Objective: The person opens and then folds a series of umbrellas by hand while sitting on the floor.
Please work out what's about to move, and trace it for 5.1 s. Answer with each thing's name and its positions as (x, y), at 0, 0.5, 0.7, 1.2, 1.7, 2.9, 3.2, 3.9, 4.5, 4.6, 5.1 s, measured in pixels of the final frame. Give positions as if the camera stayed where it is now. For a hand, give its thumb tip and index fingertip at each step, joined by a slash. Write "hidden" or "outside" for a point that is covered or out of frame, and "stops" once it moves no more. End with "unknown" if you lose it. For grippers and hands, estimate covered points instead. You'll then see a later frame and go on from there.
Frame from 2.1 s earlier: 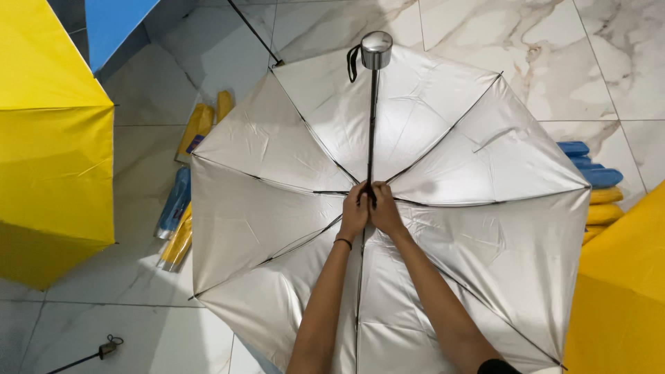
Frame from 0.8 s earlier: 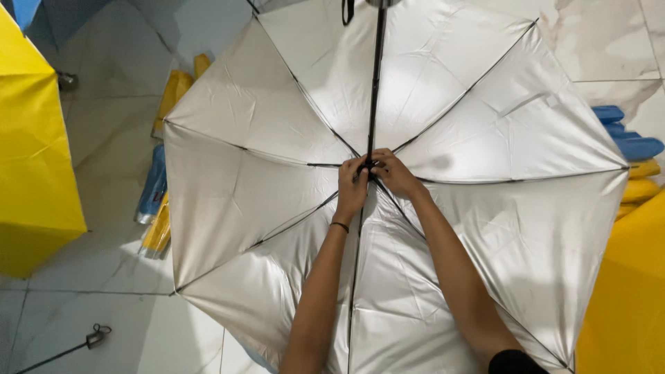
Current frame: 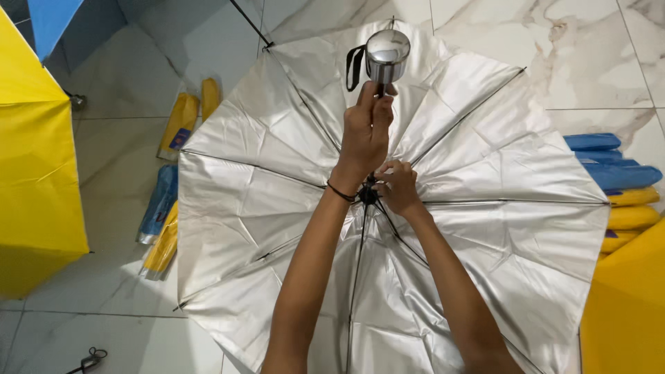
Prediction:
silver-lined folding umbrella: (372, 197) (373, 196) (370, 180) (358, 171) (357, 166) (351, 154) (344, 147) (356, 129) (372, 135) (371, 130) (358, 127)
left hand: (384, 98)/(396, 93) (374, 124)/(385, 99) (375, 116)/(388, 102) (370, 135)/(358, 107) (355, 157)/(349, 132) (349, 155)/(346, 136) (336, 143)/(330, 127) (356, 116)/(344, 108) (379, 128)/(367, 111) (376, 129)/(370, 116) (357, 121)/(359, 104)
right hand: (369, 185)/(377, 178) (377, 174)/(365, 171) (374, 162)/(361, 156) (371, 142)/(365, 136) (364, 143)/(358, 135) (350, 157)/(357, 131) (385, 140)/(376, 125) (411, 121)/(409, 118) (362, 169)/(367, 129) (354, 154)/(383, 114) (371, 134)/(392, 108)

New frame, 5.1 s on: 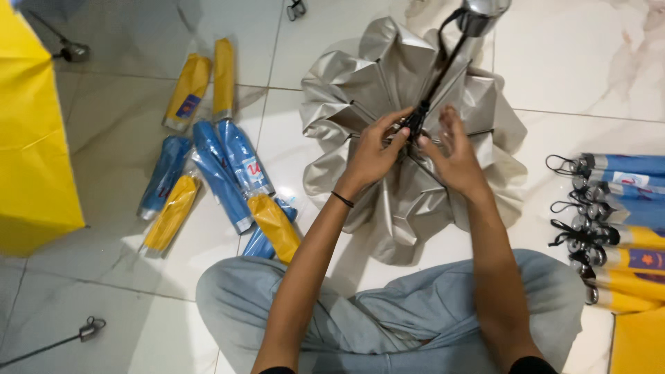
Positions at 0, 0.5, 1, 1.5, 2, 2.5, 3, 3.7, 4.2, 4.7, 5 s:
silver-lined folding umbrella: (410, 137) (340, 152) (340, 152) (340, 152) (340, 152) (340, 152) (420, 149) (461, 126) (446, 129) (447, 125) (452, 119)
yellow umbrella sleeve in plastic: (274, 226) (274, 226) (277, 241) (235, 182) (262, 157) stops
blue umbrella sleeve in plastic: (221, 178) (221, 178) (207, 175) (197, 148) (175, 139) (235, 135) stops
blue umbrella sleeve with white logo: (245, 160) (245, 160) (245, 160) (207, 114) (239, 104) stops
light blue umbrella sleeve in plastic: (262, 239) (262, 239) (262, 239) (199, 226) (244, 204) stops
left hand: (407, 126)/(413, 104) (249, 184)/(216, 162) (260, 211)/(210, 200) (229, 180)/(207, 170) (210, 170)/(199, 160) (292, 147)/(295, 135) (393, 150)/(388, 125) (411, 167)/(410, 148) (421, 169)/(423, 149) (424, 164)/(434, 157) (379, 144)/(366, 121)
right hand: (421, 142)/(450, 110) (262, 209)/(252, 158) (270, 244)/(270, 187) (234, 168)/(236, 136) (241, 154)/(271, 130) (305, 177)/(292, 153) (460, 160)/(467, 141) (508, 136)/(510, 130) (484, 140)/(492, 130) (443, 173)/(462, 129) (469, 166)/(481, 121)

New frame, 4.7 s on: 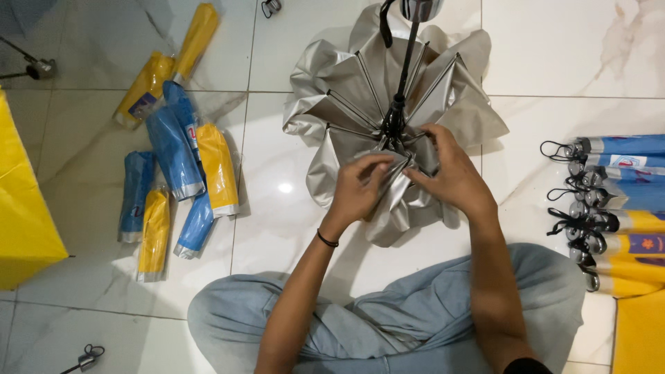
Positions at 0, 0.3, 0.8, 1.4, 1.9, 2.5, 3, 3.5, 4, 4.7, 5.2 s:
silver-lined folding umbrella: (391, 130) (394, 124) (396, 120) (398, 113) (399, 131) (406, 132) (410, 135) (415, 135) (422, 134) (430, 132) (429, 139)
left hand: (386, 164)/(395, 156) (336, 146)/(319, 124) (406, 182)/(395, 149) (346, 146)/(306, 110) (421, 219)/(425, 176) (351, 148)/(328, 123) (427, 217)/(440, 170) (355, 153)/(343, 129) (375, 164)/(369, 151) (347, 149)/(354, 142) (375, 159)/(367, 118)
right hand: (405, 173)/(421, 125) (433, 163)/(441, 114) (443, 149)/(458, 110) (445, 155)/(435, 144) (463, 148)/(441, 129) (449, 153)/(441, 148) (442, 187)/(442, 144) (473, 147)/(470, 139) (409, 178)/(407, 172) (451, 164)/(449, 149) (427, 196)/(418, 181)

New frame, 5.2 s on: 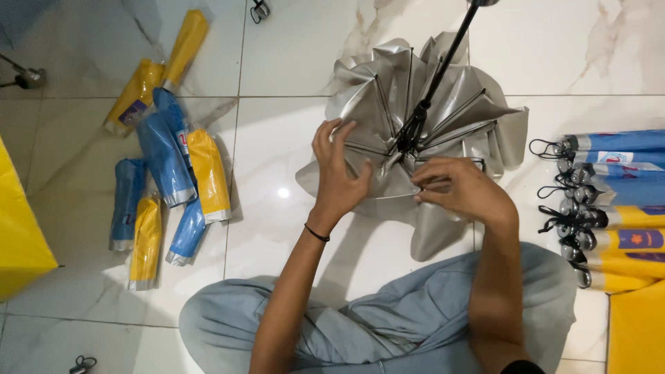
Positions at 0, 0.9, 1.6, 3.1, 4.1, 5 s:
silver-lined folding umbrella: (414, 140) (350, 182) (340, 173) (331, 171) stops
left hand: (365, 161)/(355, 121) (350, 167)/(359, 166) (351, 164)/(354, 169) (330, 150)/(335, 158) (354, 166)/(355, 168) (347, 163)/(347, 163)
right hand: (417, 197)/(409, 183) (358, 177)/(370, 172) (354, 182)/(360, 159) (405, 169)/(399, 164) (364, 167)/(367, 160) (361, 184)/(361, 163)

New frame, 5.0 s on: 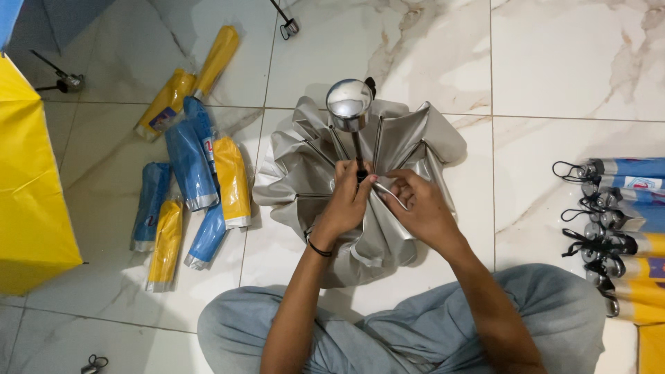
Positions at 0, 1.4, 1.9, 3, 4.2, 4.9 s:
silver-lined folding umbrella: (359, 187) (360, 186) (359, 188) (331, 182) (331, 180) (340, 184)
left hand: (373, 176)/(372, 176) (382, 179)/(371, 178) (370, 167)/(362, 186) (318, 154)/(332, 171) (320, 153)/(331, 170) (348, 156)/(352, 181)
right hand: (386, 197)/(387, 176) (365, 209)/(377, 195) (364, 219)/(362, 204) (406, 193)/(396, 188) (388, 217)/(386, 215) (405, 195)/(399, 185)

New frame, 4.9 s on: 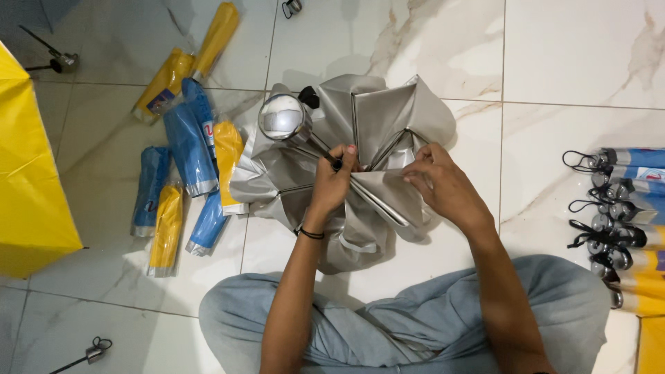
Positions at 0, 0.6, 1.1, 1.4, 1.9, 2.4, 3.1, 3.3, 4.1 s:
left hand: (352, 142)/(355, 168) (353, 143)/(356, 165) (374, 170)/(381, 156) (377, 173)/(381, 149) (379, 171)/(383, 152) (349, 141)/(348, 149) (361, 145)/(354, 168) (362, 146)/(355, 169) (330, 134)/(332, 158)
right hand: (410, 183)/(404, 173) (419, 166)/(417, 157) (387, 176)/(391, 148) (384, 172)/(386, 164) (376, 185)/(374, 176) (413, 184)/(412, 176) (401, 213)/(392, 205) (392, 218)/(386, 213) (404, 194)/(404, 188)

